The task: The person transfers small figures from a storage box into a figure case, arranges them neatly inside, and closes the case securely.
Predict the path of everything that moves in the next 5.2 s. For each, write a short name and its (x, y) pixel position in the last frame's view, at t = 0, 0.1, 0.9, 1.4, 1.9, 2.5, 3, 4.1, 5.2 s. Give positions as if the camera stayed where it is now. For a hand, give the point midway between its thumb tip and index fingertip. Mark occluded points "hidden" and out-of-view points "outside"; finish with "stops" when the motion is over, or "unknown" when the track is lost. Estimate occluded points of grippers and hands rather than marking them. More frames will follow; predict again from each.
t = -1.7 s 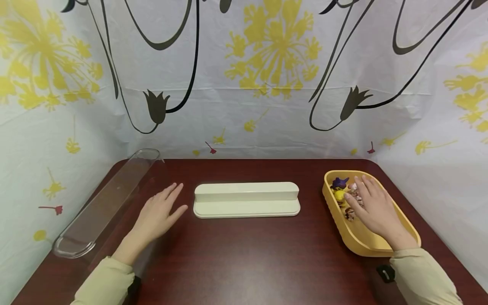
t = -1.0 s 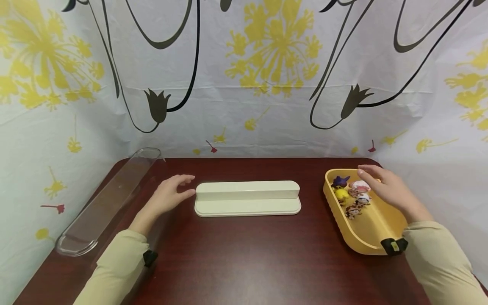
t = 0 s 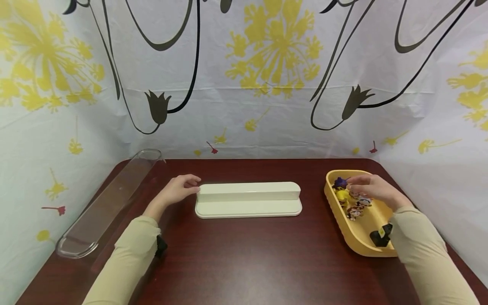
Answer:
yellow figure: (342, 197) (342, 197) (342, 197) (342, 197) (342, 197) (342, 197) (347, 191) (327, 173) (268, 187)
right hand: (352, 184) (351, 185) (349, 193) (347, 194) (346, 193) (346, 194) (353, 187) (332, 169) (270, 183)

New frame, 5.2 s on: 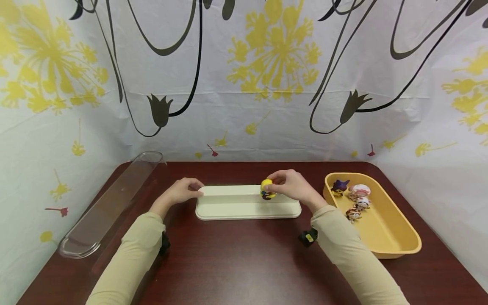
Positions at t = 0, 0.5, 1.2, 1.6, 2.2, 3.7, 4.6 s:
yellow figure: (268, 189) (243, 196) (224, 203) (216, 205) (212, 206) stops
right hand: (270, 184) (245, 193) (225, 199) (217, 202) (214, 202) (228, 193) (284, 149)

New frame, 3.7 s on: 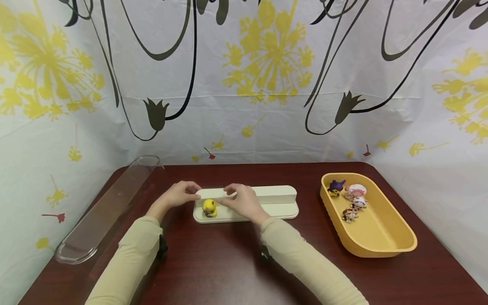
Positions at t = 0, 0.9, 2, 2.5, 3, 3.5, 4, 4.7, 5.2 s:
right hand: (225, 195) (280, 150) (345, 163) (347, 172) (346, 176) (345, 179) (340, 184) stops

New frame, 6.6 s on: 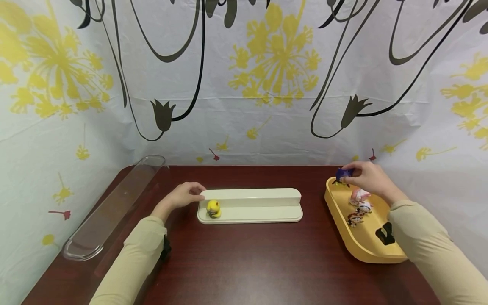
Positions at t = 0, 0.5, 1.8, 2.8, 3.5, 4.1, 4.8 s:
purple figure with pointed ears: (343, 175) (330, 175) (286, 186) (253, 202) (239, 206) (236, 205) (234, 206)
right hand: (345, 175) (332, 173) (288, 186) (255, 203) (241, 206) (238, 204) (237, 205)

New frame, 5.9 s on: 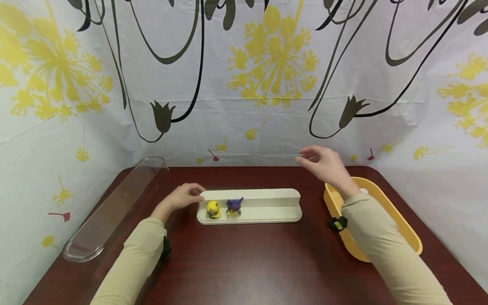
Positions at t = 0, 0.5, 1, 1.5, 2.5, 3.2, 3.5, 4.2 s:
small brown and white figure: (353, 219) (353, 219) (353, 219) (353, 219) (353, 219) (353, 211) (352, 205) (337, 188)
right hand: (301, 157) (347, 165) (357, 191) (357, 205) (358, 214) (359, 207) (358, 201) (342, 184)

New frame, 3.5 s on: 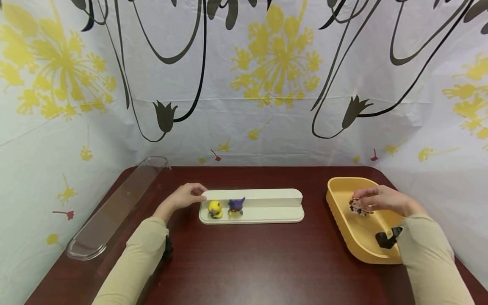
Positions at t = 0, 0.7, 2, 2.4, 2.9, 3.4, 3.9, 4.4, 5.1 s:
small brown and white figure: (355, 206) (340, 188) (283, 197) (271, 202) (259, 207) (254, 209) stops
right hand: (361, 202) (345, 185) (286, 195) (275, 200) (263, 206) (257, 207) stops

